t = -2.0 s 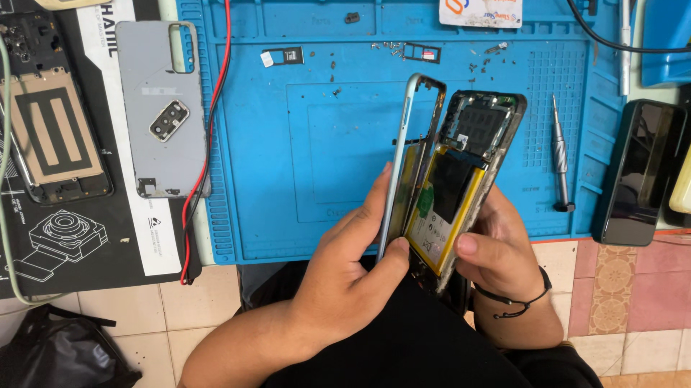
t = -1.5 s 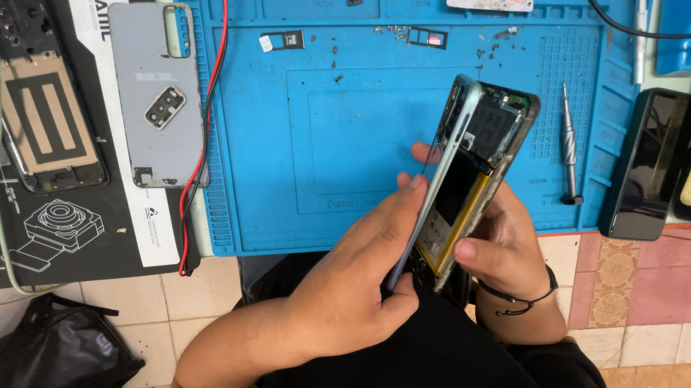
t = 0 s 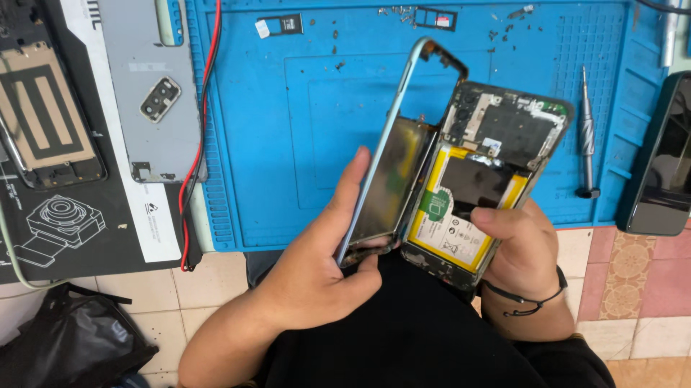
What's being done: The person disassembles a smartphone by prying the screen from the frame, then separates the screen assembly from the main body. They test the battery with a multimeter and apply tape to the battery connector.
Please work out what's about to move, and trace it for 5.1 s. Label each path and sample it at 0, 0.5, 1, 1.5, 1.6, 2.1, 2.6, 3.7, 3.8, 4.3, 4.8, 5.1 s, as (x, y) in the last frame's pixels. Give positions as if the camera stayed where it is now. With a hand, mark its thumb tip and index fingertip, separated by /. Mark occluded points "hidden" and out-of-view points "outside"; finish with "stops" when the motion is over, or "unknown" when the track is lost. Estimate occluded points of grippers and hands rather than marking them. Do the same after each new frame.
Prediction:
light blue phone midframe with metal plate: (397, 162) (346, 138) (143, 58) (136, 81) stops
phone body with yellow-edged battery: (484, 189) (498, 171) (497, 168) (455, 151) (449, 158) (420, 183) (414, 181) (424, 179) (425, 179) (424, 177) (418, 173) (415, 176)
black motherboard cover with graphite flap: (500, 138) (515, 116) (501, 117) (450, 115) (424, 129) (374, 184) (367, 183) (110, 87) (108, 86) (106, 52) stops
left hand: (374, 262)/(364, 152) (321, 209)/(303, 133) (137, 104)/(75, 43) (221, 211)/(120, 132) (273, 231)/(202, 157) (363, 237)/(339, 139) (364, 224)/(327, 127) (195, 158)/(60, 63) (176, 133)/(51, 53) (274, 194)/(161, 110) (358, 227)/(303, 120) (350, 229)/(300, 127)
right hand: (487, 213)/(460, 160) (506, 187)/(466, 124) (513, 169)/(456, 135) (474, 166)/(459, 133) (459, 175)/(437, 130) (403, 200)/(377, 143) (382, 179)/(390, 164) (409, 224)/(396, 150) (415, 225)/(398, 149) (433, 182)/(395, 173) (427, 176)/(384, 170) (425, 178)/(378, 172)

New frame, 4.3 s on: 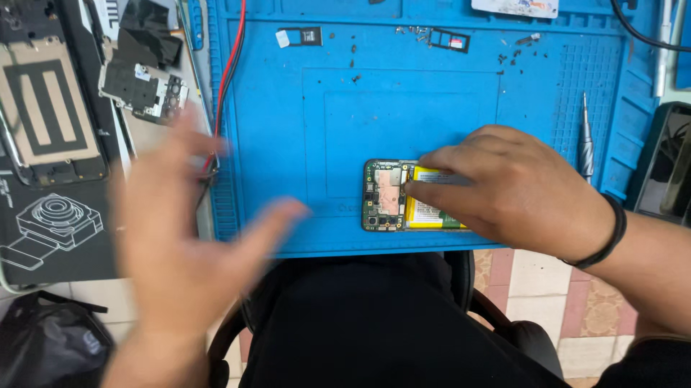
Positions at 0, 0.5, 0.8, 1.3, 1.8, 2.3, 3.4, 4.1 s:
phone body with yellow-edged battery: (434, 196) (430, 192) (426, 195) (419, 195) (425, 196) (421, 193) (417, 194) (431, 194)
left hand: (293, 210)/(187, 120) (374, 245)/(330, 137) (365, 247)/(325, 143) (367, 244)/(325, 136) (378, 236)/(346, 138) (377, 234)/(343, 136) (371, 234)/(332, 132) (269, 343)/(245, 319)
right hand: (449, 202)/(413, 192) (444, 196)/(402, 189) (441, 198)/(395, 190) (509, 226)/(517, 167) (487, 224)/(506, 152) (433, 201)/(393, 187) (399, 189)/(400, 165) (470, 173)/(464, 143)

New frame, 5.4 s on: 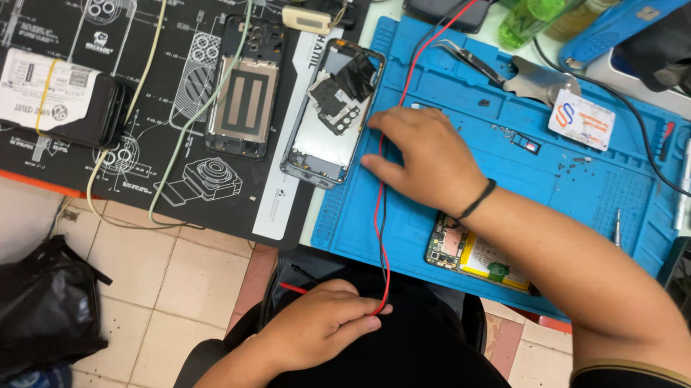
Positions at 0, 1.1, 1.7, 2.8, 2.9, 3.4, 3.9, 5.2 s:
red multimeter probe: (300, 290) (492, 347) (405, 339) (394, 301) (394, 303) (398, 310) (401, 309) (414, 311)
black multimeter probe: (307, 275) (509, 356) hidden hidden hidden hidden hidden (402, 334)
left hand: (377, 329)/(386, 312) (319, 367)/(344, 378) (383, 326)/(390, 330) (360, 288)/(370, 291) (360, 290)/(370, 293) (361, 300)/(376, 296) (365, 299)/(381, 291) (429, 352)/(436, 310)
right hand: (367, 160)/(371, 127) (517, 360)/(498, 330) (431, 310)/(435, 290) outside outside outside outside (410, 325)/(418, 283)

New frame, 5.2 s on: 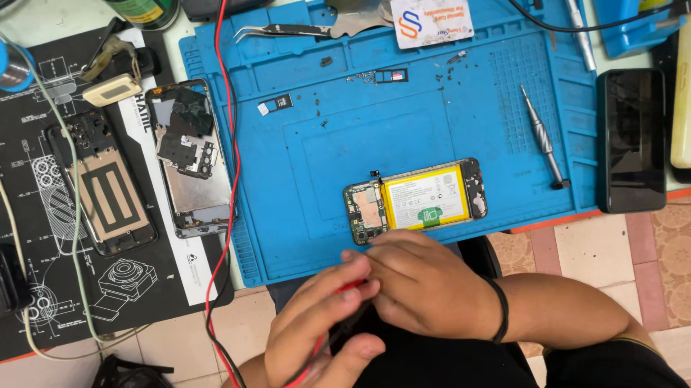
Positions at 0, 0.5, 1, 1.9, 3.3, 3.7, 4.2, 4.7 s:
red multimeter probe: (337, 302) (369, 340) (300, 187) (324, 158) (321, 158) (321, 159) (325, 155) (326, 155)
black multimeter probe: (348, 323) (386, 347) (401, 205) (383, 180) (440, 170) (438, 171) (443, 169) (444, 169)
left hand: (371, 330)/(353, 292) (380, 336)/(396, 302) (325, 187)/(308, 175) (359, 151)/(333, 144) (353, 147)/(333, 144) stops
right hand: (370, 302)/(349, 264) (395, 319)/(371, 299) (418, 190)/(391, 169) (398, 175)/(379, 149) (398, 162)/(406, 152) stops

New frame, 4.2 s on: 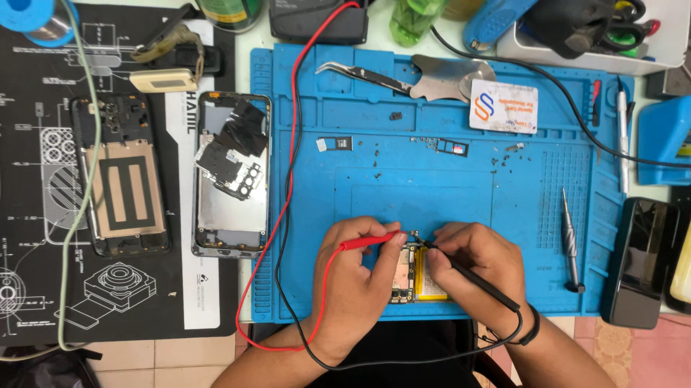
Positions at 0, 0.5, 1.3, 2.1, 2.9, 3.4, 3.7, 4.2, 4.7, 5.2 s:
phone body with yellow-edged battery: (428, 274) (428, 274) (428, 274) (428, 274) (428, 274) (428, 274) (428, 274) (428, 274) (431, 289) (416, 284)
red multimeter probe: (370, 240) (371, 240) (372, 239) (372, 257) outside hidden hidden hidden hidden hidden
left hand: (402, 240)/(389, 234) (402, 237)/(386, 234) (403, 237)/(387, 232) (400, 255)/(385, 250) outside (271, 339)/(244, 308) (269, 344)/(248, 340) outside (408, 310)/(395, 259) (404, 315)/(392, 254)
right hand: (432, 254)/(443, 248) (432, 253)/(444, 248) (432, 252)/(444, 248) (432, 263)/(445, 257) outside/(301, 360) (328, 325)/(326, 288) (360, 297)/(357, 266) outside (524, 298)/(529, 284) (527, 288)/(532, 277)

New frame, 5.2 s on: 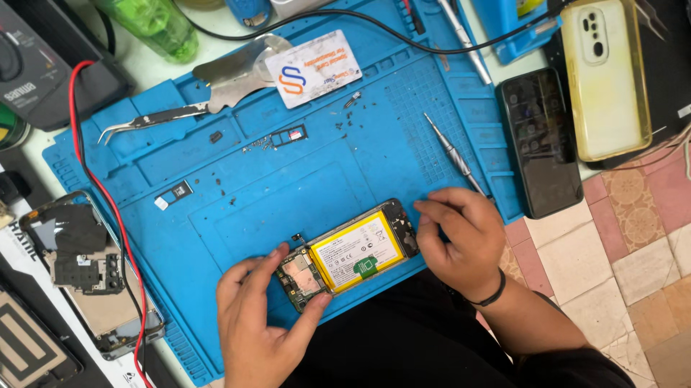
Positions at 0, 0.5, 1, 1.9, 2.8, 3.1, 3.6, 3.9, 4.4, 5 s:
phone body with yellow-edged battery: (345, 255) (348, 251) (355, 250) (367, 241) (367, 231) (362, 234) (352, 257) (349, 279) (361, 309) (360, 319)
left hand: (324, 296)/(279, 250) (323, 291)/(282, 247) (325, 288)/(291, 251) (331, 281)/(301, 241) (332, 274)/(302, 233) (328, 275)/(296, 232) (314, 302)/(283, 263) (317, 320)/(282, 287) (324, 343)/(295, 327) (322, 357)/(291, 338)
right hand: (428, 212)/(421, 203) (429, 208)/(422, 198) (431, 206)/(424, 197) (454, 195)/(446, 191) (470, 167)/(461, 160) (471, 173)/(462, 169) (439, 204)/(432, 203) (446, 245)/(439, 238) (438, 361)/(436, 350) (381, 308)/(388, 269)

